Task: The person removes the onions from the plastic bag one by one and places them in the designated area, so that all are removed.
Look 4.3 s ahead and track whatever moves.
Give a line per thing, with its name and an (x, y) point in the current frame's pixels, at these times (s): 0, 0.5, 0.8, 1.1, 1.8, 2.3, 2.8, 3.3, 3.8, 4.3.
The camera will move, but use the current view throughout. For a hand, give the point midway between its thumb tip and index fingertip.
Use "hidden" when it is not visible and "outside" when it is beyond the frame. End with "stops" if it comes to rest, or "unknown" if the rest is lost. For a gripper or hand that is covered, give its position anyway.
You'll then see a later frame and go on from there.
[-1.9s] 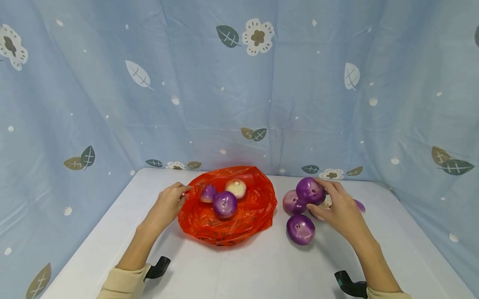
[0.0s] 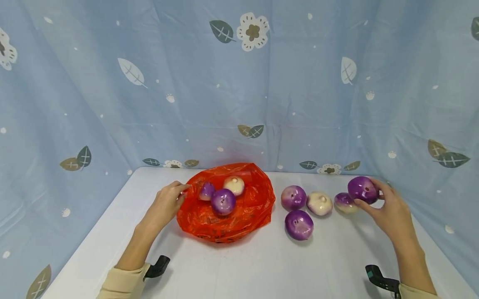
purple onion: (363, 190) (376, 197) (378, 200) (376, 202) (371, 206) stops
right hand: (366, 191) (380, 198) (383, 200) (382, 203) (374, 206) (375, 207) (375, 208) (376, 208) (380, 205) (375, 201)

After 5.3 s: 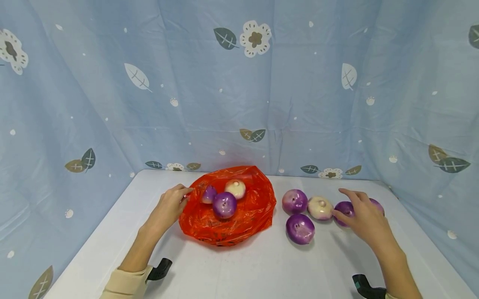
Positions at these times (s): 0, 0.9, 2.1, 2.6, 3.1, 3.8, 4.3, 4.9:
right hand: (336, 203) (310, 208) (266, 213) (247, 217) (236, 217) (224, 207) (222, 207) (220, 207)

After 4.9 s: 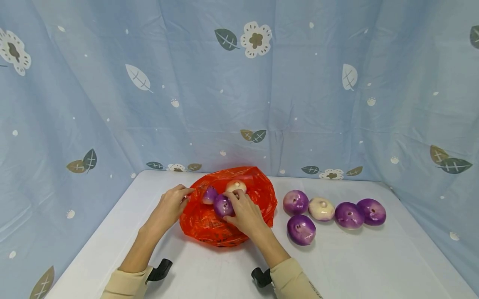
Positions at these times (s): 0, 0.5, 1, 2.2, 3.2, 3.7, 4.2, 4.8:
purple onion: (225, 207) (225, 206) (226, 206) (231, 208) (245, 204) (257, 200) (277, 199) (296, 201)
right hand: (221, 208) (222, 208) (223, 207) (228, 209) (243, 207) (256, 203) (276, 202) (295, 205)

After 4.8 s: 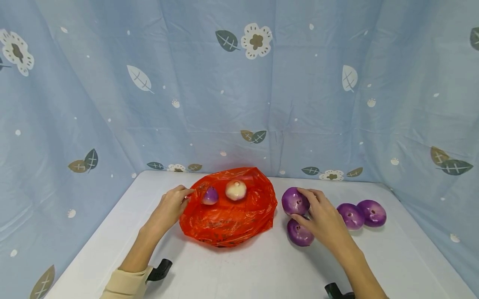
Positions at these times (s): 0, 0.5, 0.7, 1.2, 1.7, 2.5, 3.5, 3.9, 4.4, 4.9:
purple onion: (296, 202) (311, 205) (317, 208) (324, 216) (327, 226) (327, 230) stops
right hand: (295, 205) (311, 209) (317, 212) (326, 220) (330, 230) (328, 233) (329, 232) (329, 226) (316, 213) (292, 207)

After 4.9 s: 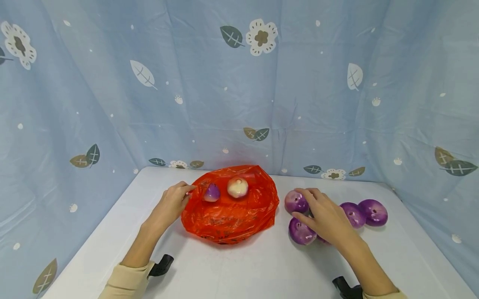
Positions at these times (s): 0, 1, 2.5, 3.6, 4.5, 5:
right hand: (294, 205) (265, 208) (240, 194) (237, 192) (234, 195) (234, 197)

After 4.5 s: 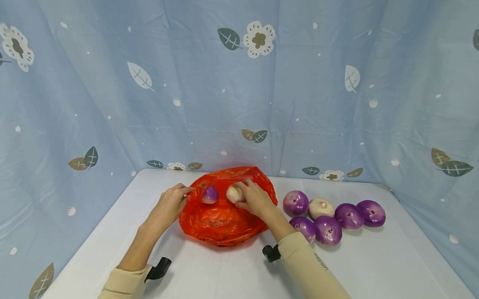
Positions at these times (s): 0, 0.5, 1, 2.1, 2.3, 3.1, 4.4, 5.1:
white onion: (236, 194) (237, 195) (238, 197) (242, 200) (245, 200) (264, 201) (303, 203) (329, 208)
right hand: (233, 197) (233, 199) (233, 201) (239, 205) (241, 204) (261, 206) (303, 208) (329, 213)

